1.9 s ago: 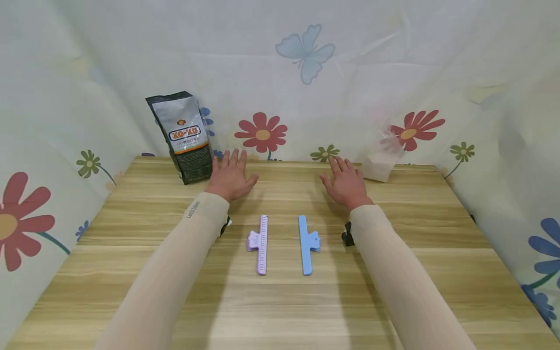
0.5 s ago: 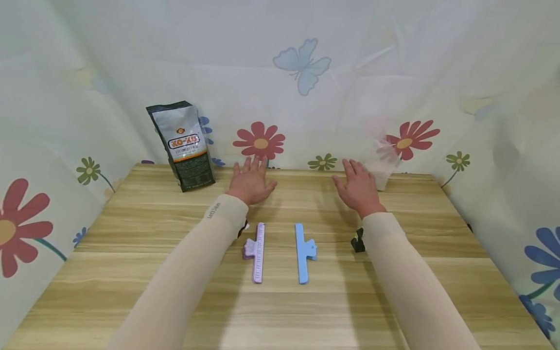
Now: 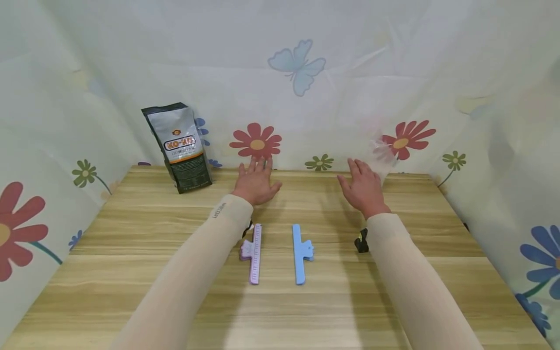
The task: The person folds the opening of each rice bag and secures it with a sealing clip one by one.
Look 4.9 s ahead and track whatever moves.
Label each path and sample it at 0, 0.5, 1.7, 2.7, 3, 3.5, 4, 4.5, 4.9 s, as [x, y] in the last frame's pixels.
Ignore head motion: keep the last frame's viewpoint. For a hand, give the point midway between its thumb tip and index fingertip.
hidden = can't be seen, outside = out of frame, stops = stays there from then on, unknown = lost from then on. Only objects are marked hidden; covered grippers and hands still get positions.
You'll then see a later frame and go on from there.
small clear bag of rice: [382, 167] [382, 167] [382, 167] [382, 167] [382, 167] [379, 174] [378, 181] [378, 188] [375, 188]

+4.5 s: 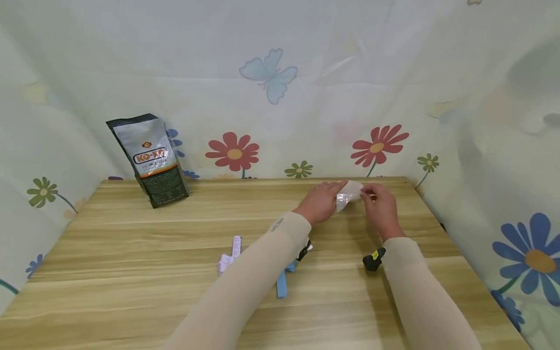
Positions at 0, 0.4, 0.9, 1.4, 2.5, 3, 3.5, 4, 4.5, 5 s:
small clear bag of rice: [349, 193] [344, 193] [337, 192] [329, 196] [294, 194] [279, 197] [265, 199] [254, 201] stops
left hand: [334, 188] [331, 186] [324, 178] [319, 174] [283, 168] [267, 171] [252, 173] [240, 174] [237, 178] [238, 181]
right hand: [355, 191] [350, 189] [346, 183] [337, 182] [303, 179] [288, 182] [274, 184] [262, 185] stops

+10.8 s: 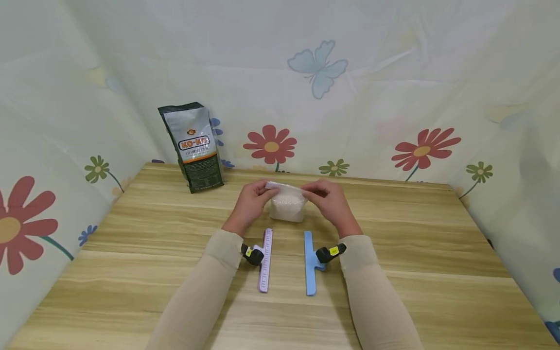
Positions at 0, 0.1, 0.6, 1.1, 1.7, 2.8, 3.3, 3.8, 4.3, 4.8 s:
right hand: [297, 190] [298, 190] [298, 190] [297, 189] [303, 190] [315, 227] [318, 240] [314, 250] [313, 250] [312, 246]

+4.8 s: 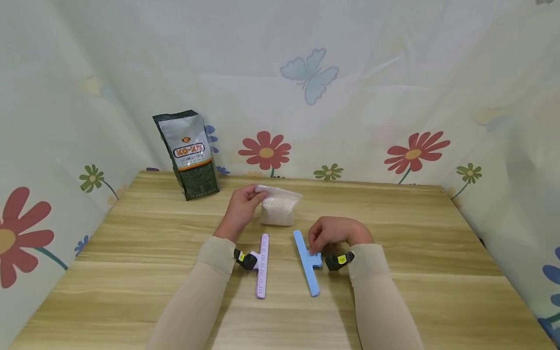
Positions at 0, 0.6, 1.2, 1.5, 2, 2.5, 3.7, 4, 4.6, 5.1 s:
blue sealing clip: [307, 262] [307, 245] [308, 238] [308, 232] [310, 219] [315, 212] [320, 202] [321, 201] [316, 201] [313, 201]
right hand: [308, 249] [302, 241] [302, 229] [302, 221] [305, 215] [310, 209] [318, 201] [319, 198] [314, 199] [311, 198]

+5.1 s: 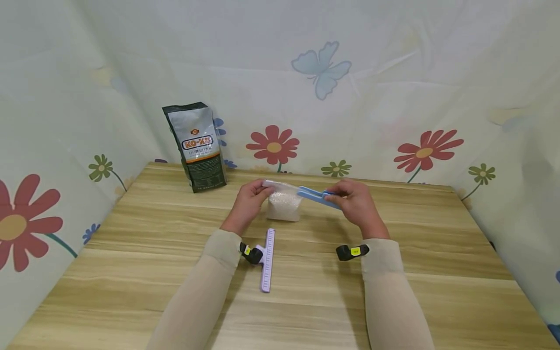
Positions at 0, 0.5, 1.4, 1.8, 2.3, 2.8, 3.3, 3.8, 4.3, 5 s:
blue sealing clip: [321, 197] [318, 196] [314, 195] [312, 194] [309, 192] [305, 193] [301, 191] [297, 190] [294, 189] [289, 189]
right hand: [319, 195] [317, 194] [312, 193] [310, 193] [307, 191] [304, 191] [300, 190] [296, 189] [293, 189] [289, 189]

